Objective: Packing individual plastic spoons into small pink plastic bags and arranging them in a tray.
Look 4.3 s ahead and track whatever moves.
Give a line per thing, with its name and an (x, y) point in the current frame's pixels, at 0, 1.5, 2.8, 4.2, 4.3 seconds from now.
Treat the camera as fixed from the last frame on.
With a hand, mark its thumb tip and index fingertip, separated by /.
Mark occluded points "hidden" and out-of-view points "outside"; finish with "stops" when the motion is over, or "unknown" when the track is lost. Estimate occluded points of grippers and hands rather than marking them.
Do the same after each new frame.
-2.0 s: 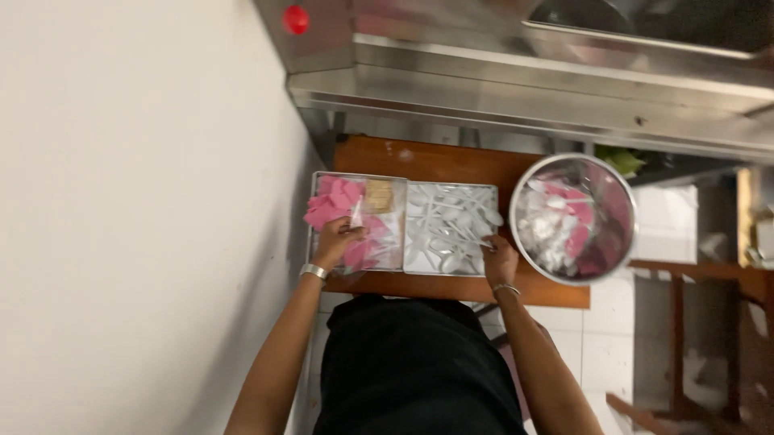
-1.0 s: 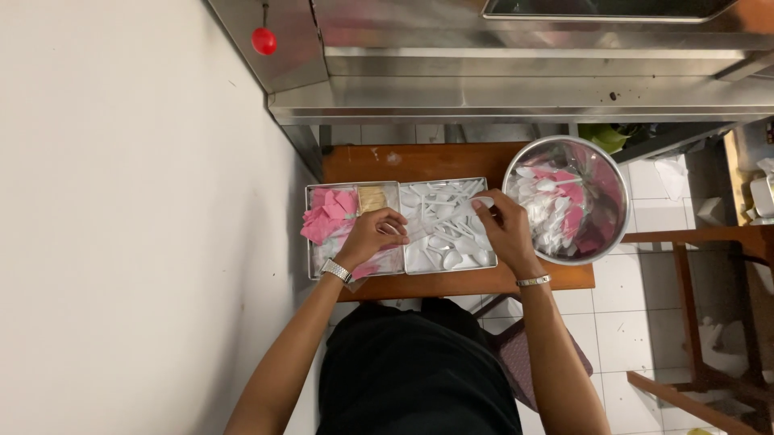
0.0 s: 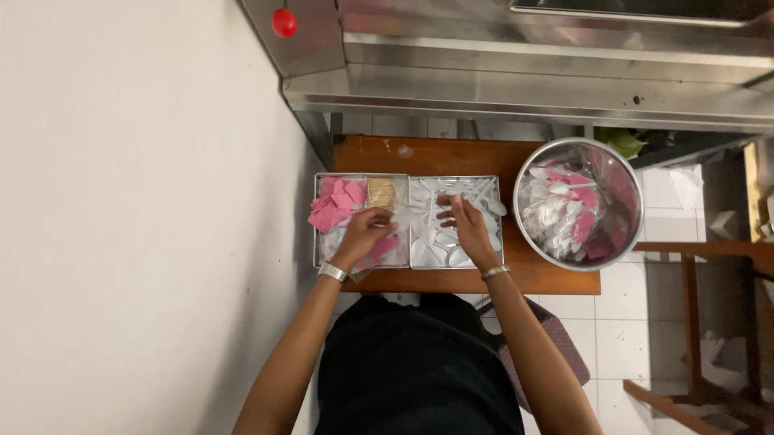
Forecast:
clear plastic bag with pink napkin: (382, 248) (379, 264) (434, 235) (472, 234) (475, 234)
white plastic spoon: (399, 222) (377, 254) (450, 227) (483, 236) (486, 235)
wooden toothpick: hidden (385, 191) (471, 220) hidden hidden
left hand: (397, 227)/(393, 214) (382, 256)/(373, 252) (451, 233)/(449, 215) (470, 248)/(468, 208) (473, 253)/(472, 209)
right hand: (453, 200)/(437, 203) (394, 198)/(389, 194) (479, 216)/(482, 213) (482, 243)/(481, 239) (485, 246)/(484, 243)

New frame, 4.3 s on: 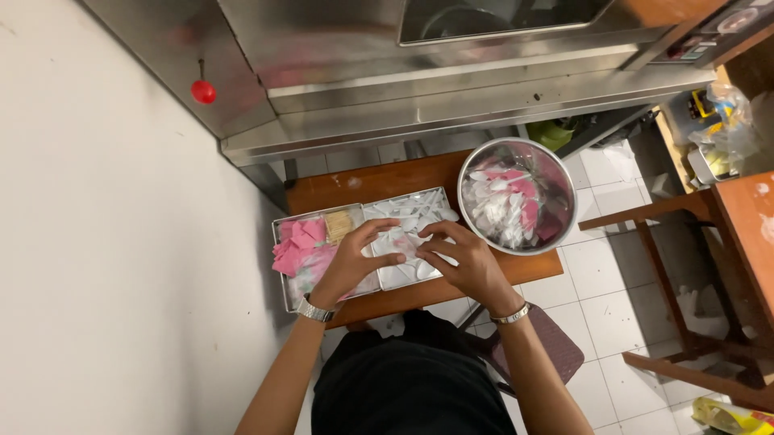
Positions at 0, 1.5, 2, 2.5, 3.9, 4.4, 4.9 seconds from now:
clear plastic bag with pink napkin: (406, 245) (519, 187) (515, 175) hidden hidden hidden hidden
white plastic spoon: (418, 244) (513, 184) (513, 176) hidden hidden hidden hidden
clear plastic bag with pink napkin: hidden hidden hidden (322, 274) (348, 252) (348, 243) (363, 263)
white plastic spoon: hidden hidden hidden hidden (442, 164) (390, 194) (389, 213)
left hand: (410, 263)/(402, 223) (360, 321)/(352, 315) (339, 288)/(334, 276) (321, 292)/(316, 290) (355, 252)/(349, 253) (368, 255)/(347, 228) (373, 262)/(370, 245)
right hand: (419, 254)/(418, 252) (519, 215)/(510, 198) (517, 203)/(508, 191) (425, 261)/(421, 250) (462, 147)/(466, 146) (406, 180)/(415, 165) (401, 194)/(407, 188)

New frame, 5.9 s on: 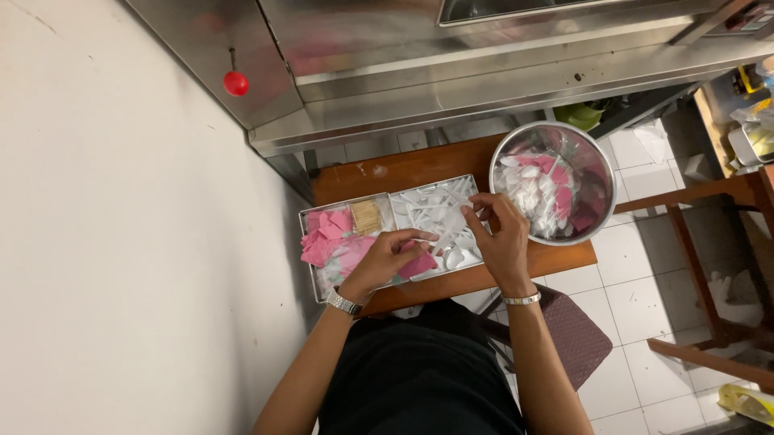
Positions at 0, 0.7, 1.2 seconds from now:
clear plastic bag with pink napkin: (422, 259) (399, 254) (376, 310)
white plastic spoon: (445, 234) (408, 246) (373, 299)
left hand: (429, 245)/(438, 236) (409, 250)/(408, 237) (371, 306)/(364, 298)
right hand: (466, 205)/(470, 202) (470, 202)/(462, 211) (378, 224)/(360, 225)

